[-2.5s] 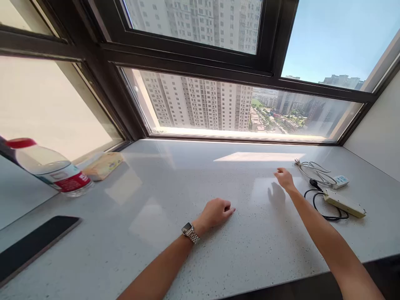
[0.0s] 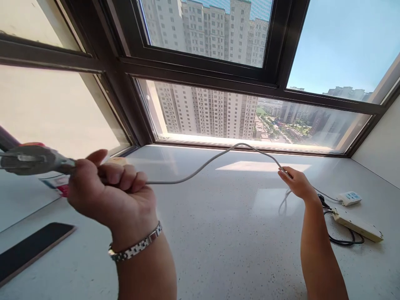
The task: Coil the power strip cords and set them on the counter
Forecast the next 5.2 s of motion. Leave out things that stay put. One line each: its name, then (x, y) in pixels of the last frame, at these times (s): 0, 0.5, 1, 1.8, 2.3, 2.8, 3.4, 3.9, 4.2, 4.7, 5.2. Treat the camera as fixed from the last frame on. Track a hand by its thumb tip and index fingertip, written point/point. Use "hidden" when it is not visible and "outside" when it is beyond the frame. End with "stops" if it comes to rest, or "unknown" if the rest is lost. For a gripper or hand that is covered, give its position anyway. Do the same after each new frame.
white power strip with grey cord: (349, 198) (355, 198) (357, 198) (357, 197) (349, 196) (356, 195) (344, 197) (341, 196) (339, 196) (335, 196) (317, 200)
left hand: (80, 161)/(101, 157) (237, 163)/(236, 170) (259, 182)/(253, 177) (242, 166)/(237, 182) unknown
right hand: (277, 173)/(278, 176) (261, 174)/(254, 175) (254, 184)/(257, 182) (247, 189)/(245, 192) (244, 194)/(253, 196) (279, 168)/(275, 171) (272, 173)/(273, 185) (284, 181)/(299, 198) (291, 173)/(288, 189) (278, 169)/(276, 185) (241, 197)/(245, 199)

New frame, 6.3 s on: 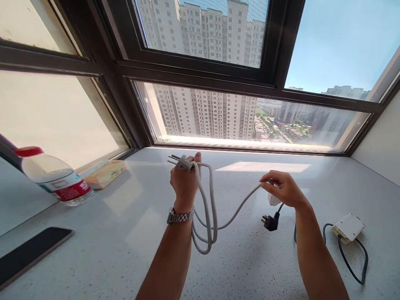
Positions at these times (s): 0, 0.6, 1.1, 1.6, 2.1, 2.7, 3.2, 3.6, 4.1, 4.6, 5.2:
white power strip with grey cord: (274, 197) (255, 200) (249, 228) (249, 219) (225, 203) (223, 205) (227, 208) (227, 206) (232, 200) (235, 197) (232, 204)
left hand: (198, 155)/(198, 168) (244, 173)/(241, 181) (261, 201)/(259, 196) (252, 178)/(248, 186) (225, 168)/(219, 178) (240, 191)/(230, 193) (247, 181)/(238, 187) (246, 179)/(243, 184) (248, 175)/(235, 187) (220, 157)/(225, 167) (218, 170)/(220, 180)
right hand: (261, 185)/(259, 186) (271, 182)/(273, 200) (275, 168)/(274, 184) (263, 173)/(260, 178) (232, 196)/(232, 193) (243, 193)/(252, 195) (244, 190)/(252, 194) (247, 188)/(254, 195) (247, 188)/(255, 195) (254, 177)/(257, 183) (245, 180)/(241, 190)

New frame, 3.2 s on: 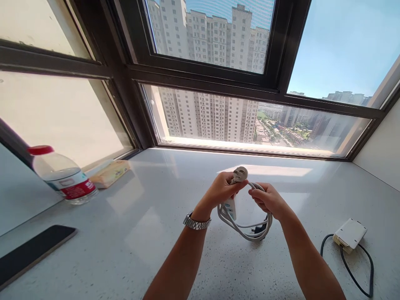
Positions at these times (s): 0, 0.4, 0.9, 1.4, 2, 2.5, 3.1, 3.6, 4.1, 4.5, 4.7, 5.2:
white power strip with grey cord: (229, 210) (229, 208) (235, 203) (237, 199) (233, 207) (234, 205) (233, 202) (249, 188) (253, 186) (271, 184) (288, 185) (314, 193)
left hand: (250, 184)/(240, 190) (249, 182)/(246, 186) (251, 177)/(237, 189) (223, 159)/(228, 169) (220, 172)/(222, 182) (228, 184)/(221, 180) (223, 180)/(217, 176) (228, 184)/(224, 177) (238, 192)/(232, 181) (240, 193)/(235, 183) (243, 195)/(238, 185) (259, 252)/(262, 230)
right hand: (247, 192)/(255, 197) (249, 191)/(256, 198) (249, 190)/(258, 198) (257, 180)/(259, 186) (246, 183)/(242, 193) (246, 191)/(247, 185) (219, 227)/(218, 207) (239, 202)/(237, 191) (247, 200)/(243, 190) (267, 196)/(262, 187) (282, 193)/(278, 186) (309, 199)/(304, 194)

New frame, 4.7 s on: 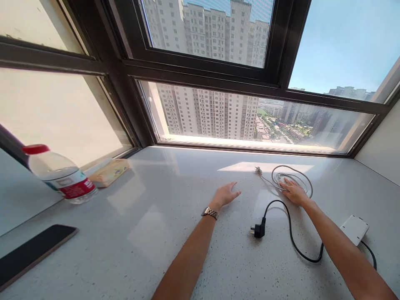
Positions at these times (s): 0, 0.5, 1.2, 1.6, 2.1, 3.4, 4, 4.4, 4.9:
white power strip with grey cord: (289, 182) (316, 190) (320, 198) (322, 199) (315, 197) (314, 192) stops
cream power strip with black cord: (354, 230) (352, 230) (351, 232) (351, 232) (351, 232) (338, 222) (336, 219) (332, 218) (309, 218)
left hand: (244, 193)/(239, 183) (261, 249)/(263, 227) (252, 177)/(259, 178) (252, 174)/(257, 176) (263, 183)/(270, 190) unknown
right hand: (283, 191)/(279, 183) (311, 196)/(305, 191) (287, 183)/(287, 180) (284, 184)/(283, 186) (251, 197)/(254, 200) (276, 209)/(276, 204) (284, 207)/(285, 204) (266, 204)/(273, 202) (261, 195)/(250, 195)

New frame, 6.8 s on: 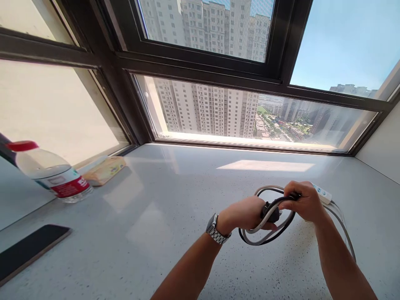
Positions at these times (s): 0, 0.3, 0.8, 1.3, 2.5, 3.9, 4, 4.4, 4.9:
white power strip with grey cord: (321, 195) (319, 194) (316, 192) (317, 192) (240, 182) (174, 159) stops
cream power strip with black cord: (281, 221) (299, 217) (310, 215) (308, 214) (245, 198) (193, 162) stops
left hand: (275, 231)/(263, 226) (284, 253)/(275, 236) (237, 167)/(233, 174) (214, 188)/(211, 187) (252, 205)/(252, 189) (228, 207)/(218, 217) (228, 207)/(219, 217) (204, 197)/(201, 195) (178, 202)/(174, 191)
right hand: (276, 206)/(287, 203) (274, 192)/(276, 198) (263, 187)/(260, 184) (259, 204)/(262, 192) (268, 194)/(263, 193) (268, 191)/(272, 201) stops

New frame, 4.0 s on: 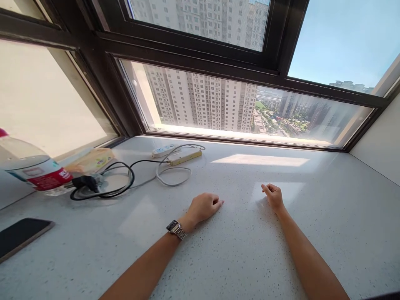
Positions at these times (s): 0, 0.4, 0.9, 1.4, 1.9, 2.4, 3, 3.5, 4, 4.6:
cream power strip with black cord: (185, 155) (185, 155) (185, 155) (185, 155) (198, 151) stops
left hand: (222, 201)/(211, 210) (196, 191)/(193, 189) (169, 196)/(165, 185) (144, 193)/(136, 188) (176, 186)/(174, 177) (188, 190)/(189, 175) (206, 217)/(213, 194) (199, 205)/(197, 190) (181, 190)/(179, 193) (160, 183)/(151, 187)
right hand: (262, 185)/(264, 195) (262, 185)/(265, 194) (262, 185)/(264, 194) (261, 185)/(264, 195) (262, 184)/(264, 194) (258, 186)/(260, 196) (210, 211)/(212, 202) (225, 197)/(224, 193) (209, 211)/(219, 192) (242, 193)/(241, 191)

